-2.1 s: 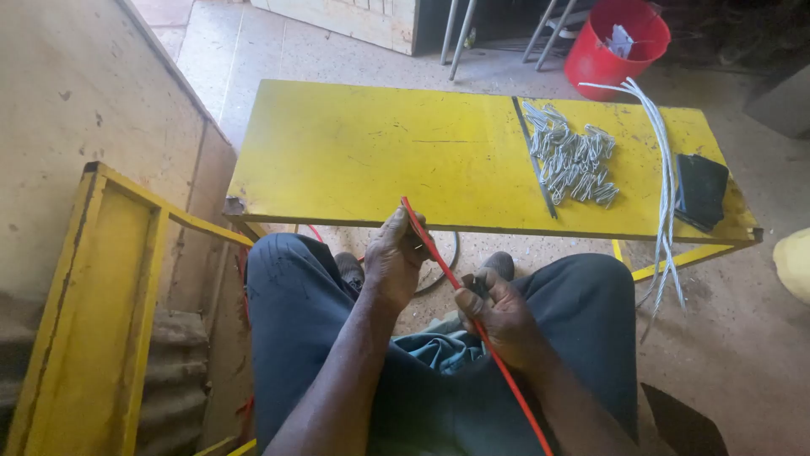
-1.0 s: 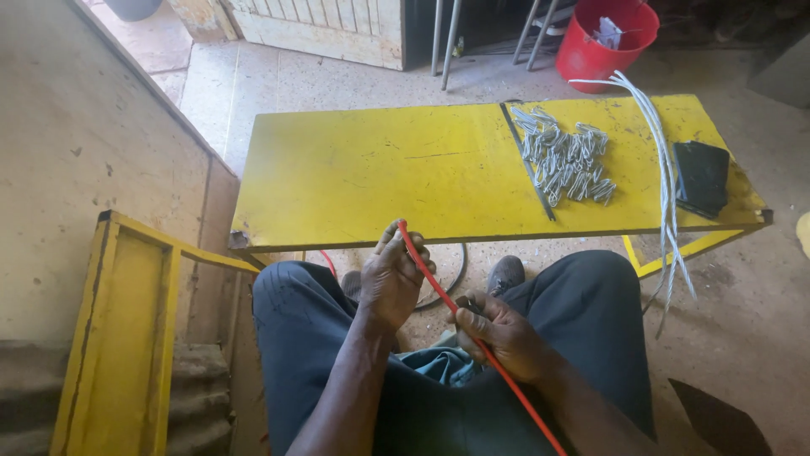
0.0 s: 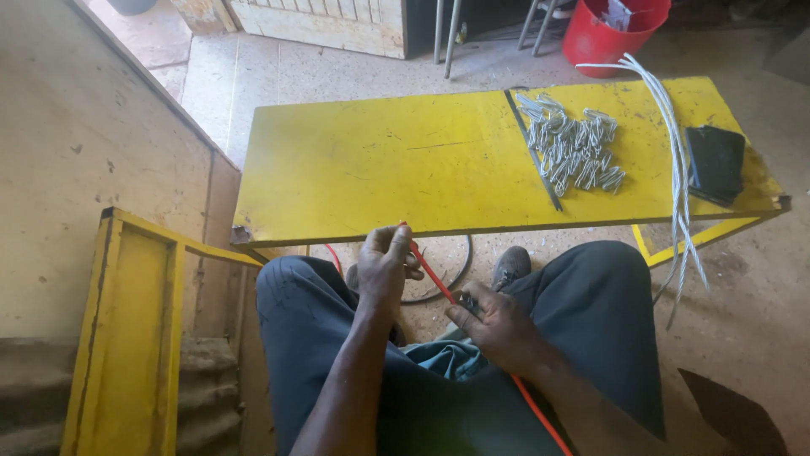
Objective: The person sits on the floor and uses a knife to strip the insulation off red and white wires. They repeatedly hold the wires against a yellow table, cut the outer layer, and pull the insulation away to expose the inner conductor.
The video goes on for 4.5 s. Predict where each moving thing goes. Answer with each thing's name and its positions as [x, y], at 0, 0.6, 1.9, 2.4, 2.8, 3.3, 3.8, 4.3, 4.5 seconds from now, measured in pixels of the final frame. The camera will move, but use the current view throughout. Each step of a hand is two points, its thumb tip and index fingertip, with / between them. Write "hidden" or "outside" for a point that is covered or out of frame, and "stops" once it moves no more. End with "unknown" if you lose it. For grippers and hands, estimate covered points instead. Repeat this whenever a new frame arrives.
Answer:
red insulated cable: [453, 301] [447, 296] [493, 336] [509, 367] [519, 353] [490, 334] [516, 340] [517, 348] [514, 349]
small knife: [466, 301] [457, 307] [478, 287] [479, 284] [489, 269] [497, 254] [468, 254] [463, 260] [458, 265]
left hand: [404, 229]/[405, 227] [408, 236]/[400, 242] [407, 226]/[409, 209] [417, 231]/[411, 245] [425, 235]/[413, 247] [410, 233]/[417, 221] [453, 269]/[457, 256] [462, 281]/[468, 265] [461, 279]/[467, 271]
right hand: [448, 309]/[457, 317] [444, 312]/[456, 296] [470, 284]/[455, 301] [459, 290]/[460, 308] [469, 268]/[470, 280] [482, 249]/[476, 266] [444, 268]/[452, 275] [443, 281]/[446, 282] [443, 283]/[449, 285]

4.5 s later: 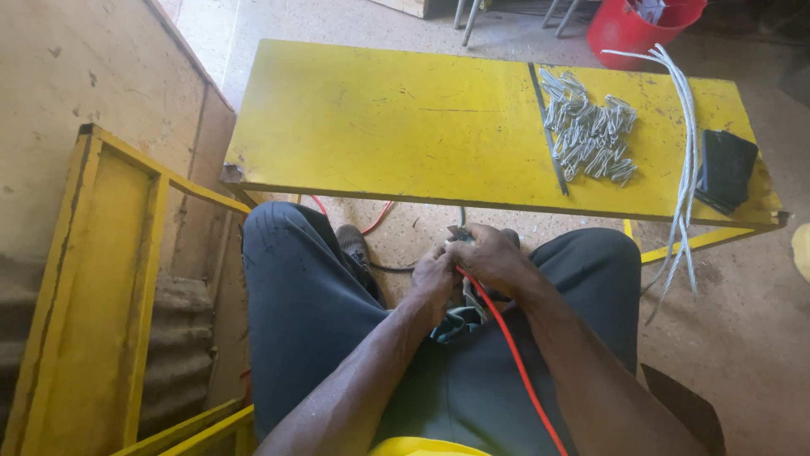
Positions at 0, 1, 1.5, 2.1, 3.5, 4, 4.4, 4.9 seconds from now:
red insulated cable: [501, 324] [504, 352] [476, 352] [490, 299] [477, 272] [476, 275] [473, 272] [481, 283]
small knife: [458, 234] [441, 256] [458, 231] [489, 265] [479, 226] [477, 222] [494, 231] [494, 255]
left hand: [457, 249]/[464, 242] [468, 300]/[438, 317] [482, 350]/[435, 370] [398, 233]/[408, 236] [434, 158]/[433, 171] [432, 190]/[442, 214] [443, 198]/[462, 203] [457, 220]/[479, 225]
right hand: [440, 250]/[445, 253] [420, 273]/[430, 256] [458, 234]/[460, 224] [479, 251]/[475, 288] [453, 229]/[456, 232] [459, 221]/[460, 224] [469, 224]/[482, 238] [462, 253]/[476, 251]

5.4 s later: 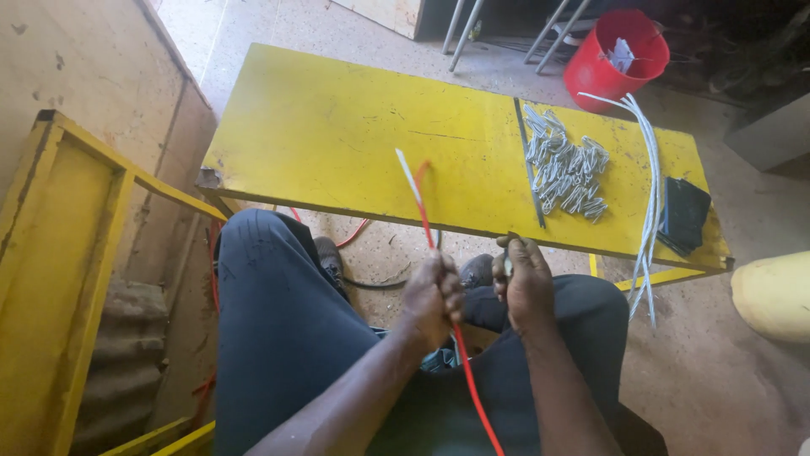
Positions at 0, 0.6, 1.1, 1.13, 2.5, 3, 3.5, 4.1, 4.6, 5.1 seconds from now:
red insulated cable: [452, 317] [439, 314] [440, 316] [441, 313] [434, 285] [444, 293] [441, 290] [444, 285] [444, 290] [440, 291]
small knife: [508, 261] [473, 242] [456, 219] [454, 215] [432, 200] [433, 206] [436, 207] [434, 214] [435, 223] [431, 230]
left hand: [432, 251]/[448, 264] [410, 237]/[428, 266] [423, 236]/[438, 267] [424, 236]/[439, 267] [428, 236]/[449, 262] [430, 253]/[452, 263] [436, 259]/[447, 282] [438, 264]/[454, 286] [437, 268]/[453, 283] [431, 268]/[450, 281]
right hand: [516, 243]/[499, 245] [468, 246]/[465, 251] [454, 219]/[456, 226] [451, 217]/[454, 223] [431, 202]/[434, 209] [432, 209]/[436, 212] [436, 207]/[437, 218] [433, 216]/[439, 226] [433, 227]/[438, 235] [430, 232]/[437, 240]

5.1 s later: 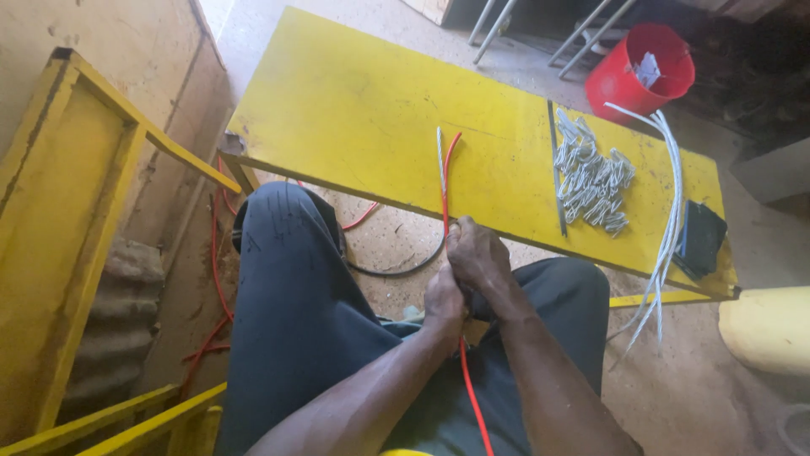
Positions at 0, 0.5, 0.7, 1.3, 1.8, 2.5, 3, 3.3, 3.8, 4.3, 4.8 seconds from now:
red insulated cable: [452, 286] [456, 282] [458, 285] [451, 297] [451, 290] [495, 278] [484, 287] [500, 293] [483, 292] [461, 307] [454, 306]
small knife: [453, 224] [455, 223] [461, 222] [456, 234] [456, 220] hidden hidden hidden hidden hidden [487, 287]
left hand: [446, 263]/[462, 278] [454, 273]/[465, 297] [457, 273]/[471, 298] [450, 279]/[464, 296] [447, 274]/[458, 293] [494, 290]/[505, 324] [504, 283]/[507, 282] [523, 296]/[530, 308] [522, 293]/[523, 304] [467, 273]/[487, 274] [465, 238]/[474, 235]
right hand: [453, 227]/[456, 236] [450, 227]/[456, 234] [455, 225]/[458, 234] [456, 240]/[459, 248] [451, 221]/[457, 230] [520, 143]/[511, 159] [484, 186]/[477, 188] [479, 182]/[470, 195] [449, 236]/[452, 231] [487, 221]/[468, 250] [457, 287]/[465, 287]

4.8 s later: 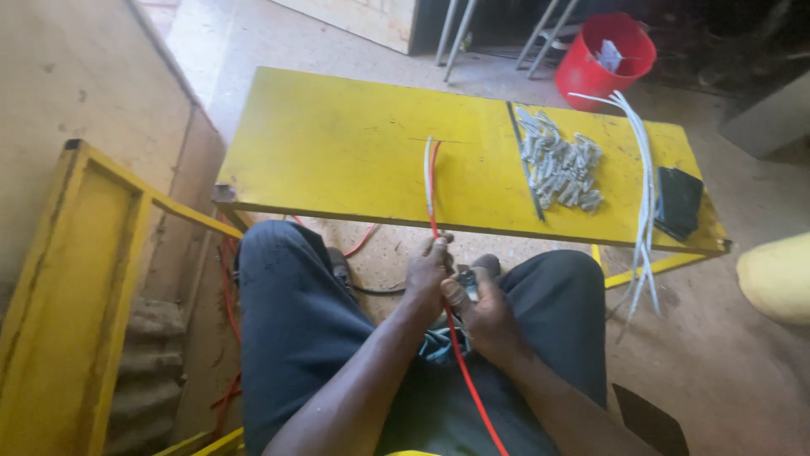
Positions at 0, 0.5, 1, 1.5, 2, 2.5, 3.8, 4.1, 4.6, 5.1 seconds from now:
red insulated cable: [447, 304] [432, 290] [431, 286] [440, 277] [450, 279] [444, 277] [397, 212] [408, 216] [410, 220] [411, 232]
small knife: [466, 279] [456, 315] [470, 298] [440, 208] [446, 214] [432, 232] [446, 268] [458, 269] [458, 278] [601, 219]
left hand: [445, 239]/[454, 236] [415, 236]/[434, 227] [420, 231]/[435, 245] [437, 240]/[454, 259] [424, 231]/[445, 245] [380, 148]/[384, 162] [318, 93]/[332, 101] [346, 112]/[325, 94] [354, 120]/[332, 99] [358, 124]/[344, 105]
right hand: [436, 283]/[448, 283] [428, 329]/[444, 298] [456, 302]/[448, 305] [436, 208]/[438, 217] [431, 220]/[435, 231] [418, 244]/[422, 248] [438, 264]/[444, 268] [450, 267]/[451, 277] [452, 277]/[455, 277] [587, 211]/[599, 211]

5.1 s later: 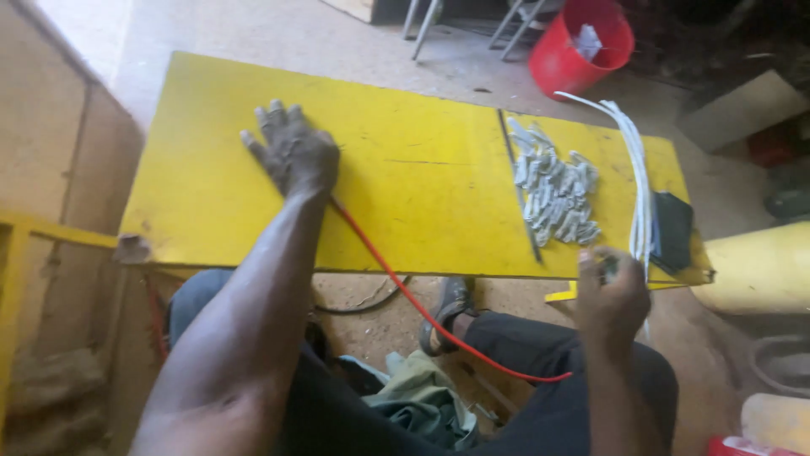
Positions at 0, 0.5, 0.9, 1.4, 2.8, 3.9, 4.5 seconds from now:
red insulated cable: [386, 269] [388, 270] [373, 244] [361, 227] [404, 274] [376, 236] [383, 245]
small knife: [605, 265] [591, 233] [363, 211] [356, 205] [361, 217] [370, 237] [379, 251]
right hand: [589, 254]/[602, 255] [594, 239]/[597, 237] [368, 216]/[369, 219] [355, 212]/[358, 214] [358, 217]/[370, 226] [367, 239]/[382, 240] [377, 258]/[391, 255]

